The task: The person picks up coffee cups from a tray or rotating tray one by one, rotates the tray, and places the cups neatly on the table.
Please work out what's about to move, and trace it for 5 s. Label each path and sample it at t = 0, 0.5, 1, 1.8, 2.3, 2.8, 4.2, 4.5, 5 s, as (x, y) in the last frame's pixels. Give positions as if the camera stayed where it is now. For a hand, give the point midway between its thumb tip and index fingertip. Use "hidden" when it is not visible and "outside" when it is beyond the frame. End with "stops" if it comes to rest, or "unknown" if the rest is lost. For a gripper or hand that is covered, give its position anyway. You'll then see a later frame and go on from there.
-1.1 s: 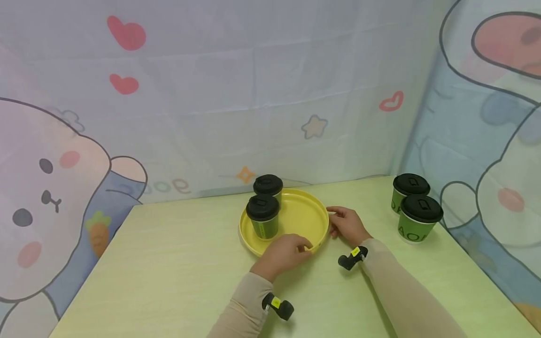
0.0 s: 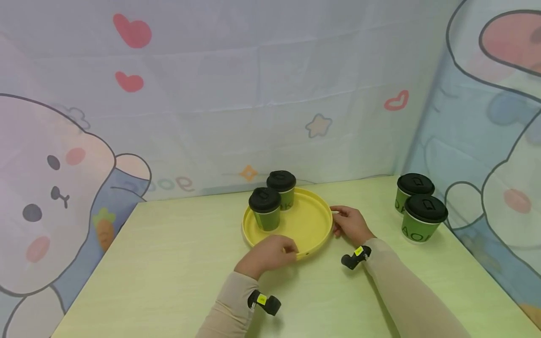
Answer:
green coffee cup with black lid: (282, 190) (285, 189) (288, 189) (288, 189) (290, 189) (295, 189) (305, 193) stops
green coffee cup with black lid: (266, 208) (267, 206) (266, 205) (266, 205) (267, 204) (268, 202) (275, 197) stops
left hand: (292, 251) (288, 250) (296, 240) (315, 241) (311, 243) (306, 246) (283, 250) (279, 249) (274, 244)

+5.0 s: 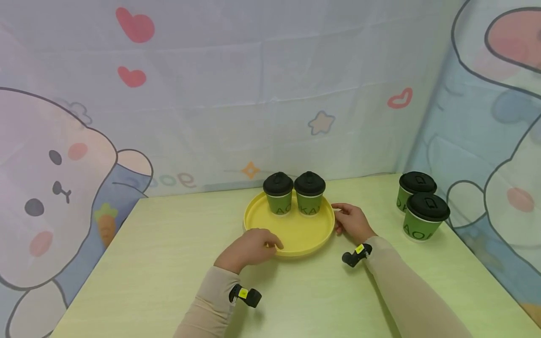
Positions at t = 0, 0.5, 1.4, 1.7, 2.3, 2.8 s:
left hand: (275, 241) (242, 208) (245, 213) stops
right hand: (327, 206) (326, 206) (321, 163) (298, 170) (300, 184) (307, 175)

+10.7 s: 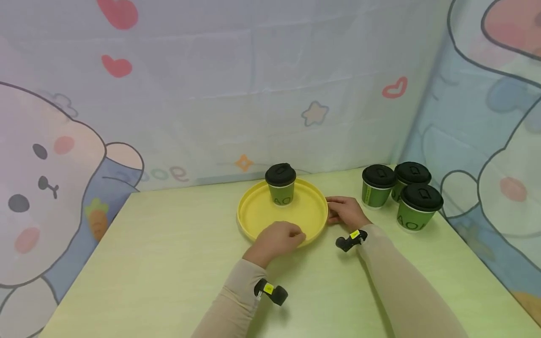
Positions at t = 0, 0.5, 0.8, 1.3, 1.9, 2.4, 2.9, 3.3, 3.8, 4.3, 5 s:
green coffee cup with black lid: (281, 184) (286, 185) (288, 185) (290, 186) (290, 186) (292, 186) (295, 188) (296, 189) (298, 190) (301, 194) (301, 195)
left hand: (298, 235) (285, 238) (278, 238) (276, 235) (313, 224) (312, 231) (304, 236) (297, 238) (291, 241) (276, 241) (265, 223)

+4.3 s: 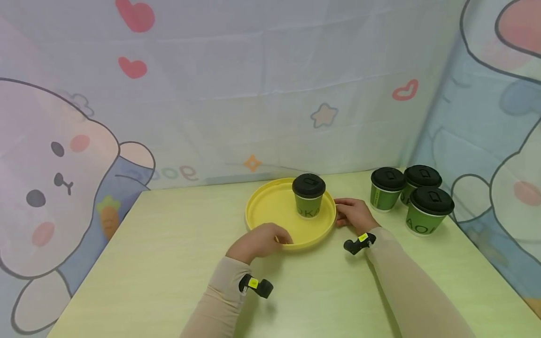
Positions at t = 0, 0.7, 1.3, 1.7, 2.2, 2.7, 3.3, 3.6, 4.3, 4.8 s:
green coffee cup with black lid: (309, 195) (309, 197) (309, 197) (309, 197) (309, 197) (309, 197) (309, 197) (313, 192) (362, 199) (376, 210)
left hand: (284, 242) (274, 223) (250, 201) (251, 206) stops
right hand: (329, 201) (328, 201) (329, 201) (328, 201) (328, 199) (312, 168) (303, 181) (308, 176) (358, 179) (371, 190)

